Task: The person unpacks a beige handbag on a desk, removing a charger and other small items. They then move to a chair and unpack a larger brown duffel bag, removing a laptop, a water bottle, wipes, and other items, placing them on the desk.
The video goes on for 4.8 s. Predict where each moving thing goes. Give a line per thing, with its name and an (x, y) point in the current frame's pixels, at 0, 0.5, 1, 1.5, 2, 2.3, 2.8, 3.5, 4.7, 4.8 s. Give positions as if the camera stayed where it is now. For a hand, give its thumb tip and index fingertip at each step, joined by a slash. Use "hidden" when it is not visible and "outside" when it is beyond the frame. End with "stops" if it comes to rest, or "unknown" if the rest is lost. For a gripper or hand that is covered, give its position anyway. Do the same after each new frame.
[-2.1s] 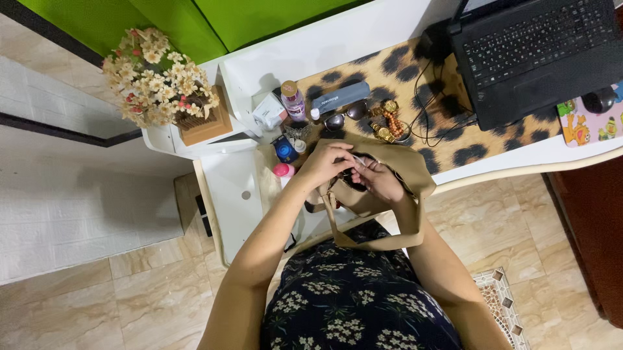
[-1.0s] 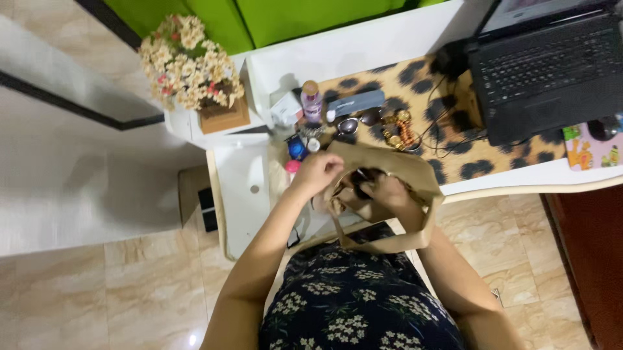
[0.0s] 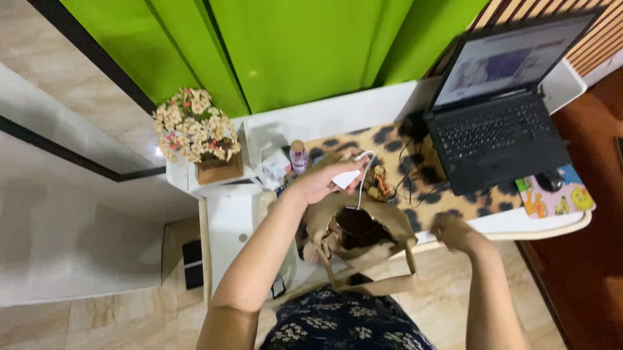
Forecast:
white charger with cable: (347, 178) (319, 134) (336, 170) (290, 174) (313, 167) (323, 185) (311, 164) (312, 176) (324, 218) (324, 200)
left hand: (359, 167)/(367, 160) (320, 121)/(337, 93) (351, 150)/(362, 145) (288, 134)/(294, 139) (312, 134)/(324, 132) (335, 151)/(350, 157) (310, 137)/(308, 114) (326, 154)/(318, 126) (345, 180)/(367, 186) (325, 156)/(347, 150)
right hand: (426, 232)/(427, 234) (368, 170)/(364, 184) (354, 169)/(358, 163) (397, 170)/(399, 168) (368, 169)/(362, 170) (369, 174)/(373, 166) (353, 175)/(345, 170) (347, 193)/(340, 187) (357, 164)/(354, 169) (349, 171)/(340, 167)

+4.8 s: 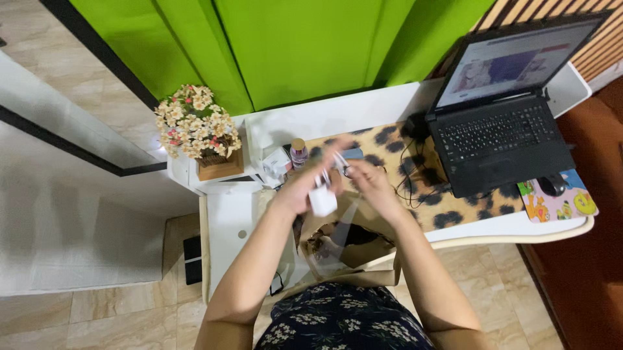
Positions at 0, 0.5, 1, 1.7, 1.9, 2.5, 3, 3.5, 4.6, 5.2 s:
white charger with cable: (322, 200) (303, 234) (320, 203) (326, 226) (321, 219) (351, 206) (362, 191) (360, 182) stops
left hand: (323, 156)/(346, 150) (342, 214)/(352, 226) (315, 153)/(336, 156) (352, 184)/(344, 210) (349, 185)/(335, 204) (350, 167)/(354, 169) (364, 193)/(354, 173) (397, 197)/(397, 170) (516, 181)/(520, 169) (511, 180)/(515, 167)
right hand: (348, 171)/(339, 167) (358, 216)/(345, 205) (343, 190)/(348, 177) (361, 185)/(348, 178) (351, 191)/(349, 174) (362, 170)/(356, 164) (376, 171)/(373, 169) (408, 181)/(410, 178) (541, 180)/(556, 171) (540, 179)/(550, 167)

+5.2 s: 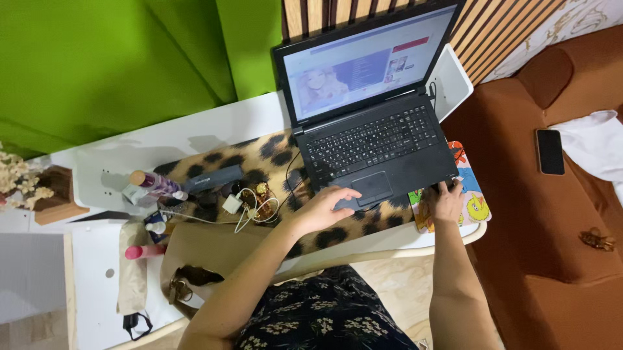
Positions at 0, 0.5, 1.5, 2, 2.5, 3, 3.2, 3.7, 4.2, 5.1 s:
beige handbag with pom-pom charm: (209, 261) (209, 261) (209, 261) (212, 266) (234, 245) (252, 265) (254, 265) (257, 269) (257, 261) (266, 257)
left hand: (352, 213)/(359, 196) (347, 221)/(351, 205) (257, 228)/(260, 210) (193, 261)/(198, 242) (193, 265)/(195, 244) (197, 286)/(210, 274) (194, 282)/(207, 259) (187, 302)/(207, 272) (182, 289)/(207, 258) (192, 262)/(209, 238)
right hand: (428, 188)/(437, 175) (425, 188)/(437, 174) (302, 243)/(300, 232) (224, 273)/(205, 262) (244, 250)/(229, 242) (206, 303)/(213, 280) (218, 329)/(223, 305) (228, 312)/(249, 309) (225, 278)/(225, 255) (257, 279)/(256, 275)

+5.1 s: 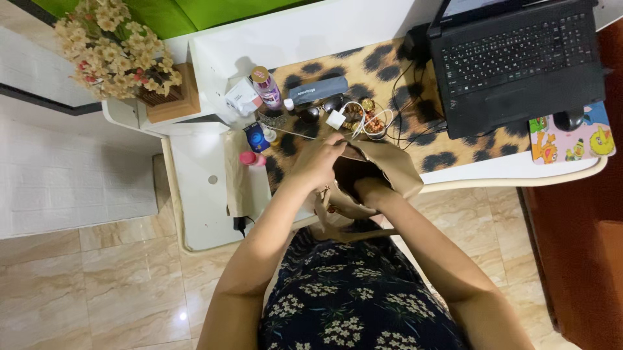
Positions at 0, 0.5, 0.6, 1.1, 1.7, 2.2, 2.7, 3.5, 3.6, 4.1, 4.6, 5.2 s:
beige handbag with pom-pom charm: (364, 177) (360, 177) (355, 174) (360, 174) (370, 184) (348, 182) (337, 186) (337, 168) (338, 168) (346, 177) (356, 165) (353, 186)
left hand: (326, 166)/(344, 143) (319, 158)/(325, 145) (313, 168)/(307, 148) (308, 184)/(301, 156) (324, 180)/(333, 156) (313, 166)/(316, 149) (315, 173)/(315, 153) (280, 173)/(281, 155) (284, 173)/(285, 155) (335, 188)/(346, 156) (337, 165)/(351, 148) (375, 163)/(377, 162)
right hand: (362, 195)/(358, 192) (320, 184)/(312, 176) (328, 169)/(320, 165) (318, 162)/(322, 155) (332, 182)/(329, 184) (337, 169)/(341, 166) (355, 174)/(353, 173) (413, 149)/(413, 153) (408, 151)/(410, 157) (400, 142)/(390, 141) (376, 194)/(394, 176) (410, 158)/(407, 157)

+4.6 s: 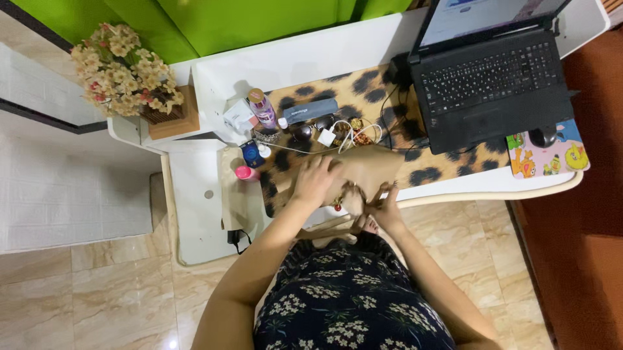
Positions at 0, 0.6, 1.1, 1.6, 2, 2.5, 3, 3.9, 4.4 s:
beige handbag with pom-pom charm: (346, 179) (342, 198) (334, 189) (346, 190) (347, 196) (340, 197) (336, 199) (347, 165) (335, 173)
left hand: (327, 178)/(341, 162) (363, 176)/(365, 175) (346, 175)/(351, 171) (332, 186)/(345, 171) (348, 180)/(372, 161) (356, 165)/(356, 155) (348, 173)/(353, 169) (303, 202)/(308, 192) (289, 187)/(291, 182)
right hand: (366, 207)/(382, 189) (394, 170)/(390, 168) (370, 179)/(368, 182) (379, 177)/(385, 174) (355, 186)/(366, 170) (370, 182)/(370, 150) (369, 169)/(370, 150) (416, 114)/(417, 109) (362, 153)/(364, 141)

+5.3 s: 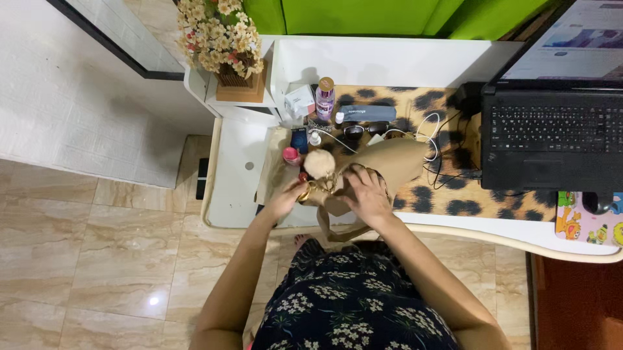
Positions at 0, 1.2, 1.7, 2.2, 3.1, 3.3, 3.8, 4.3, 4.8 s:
beige handbag with pom-pom charm: (370, 175) (372, 184) (369, 191) (365, 192) (228, 137) (199, 159) (230, 168) stops
left hand: (308, 185)/(307, 181) (345, 189)/(338, 170) (338, 167)/(341, 167) (344, 190)/(349, 176) (177, 176)/(176, 160) (171, 187)/(171, 173) (228, 203)/(209, 182) (236, 205)/(205, 184) (310, 286)/(285, 279)
right hand: (342, 201)/(346, 174) (348, 203)/(351, 196) (347, 213)/(351, 207) (377, 216)/(373, 208) (329, 171)/(333, 149) (312, 173)/(309, 152) (321, 167)/(316, 145) (303, 183)/(292, 168) (351, 236)/(340, 234)

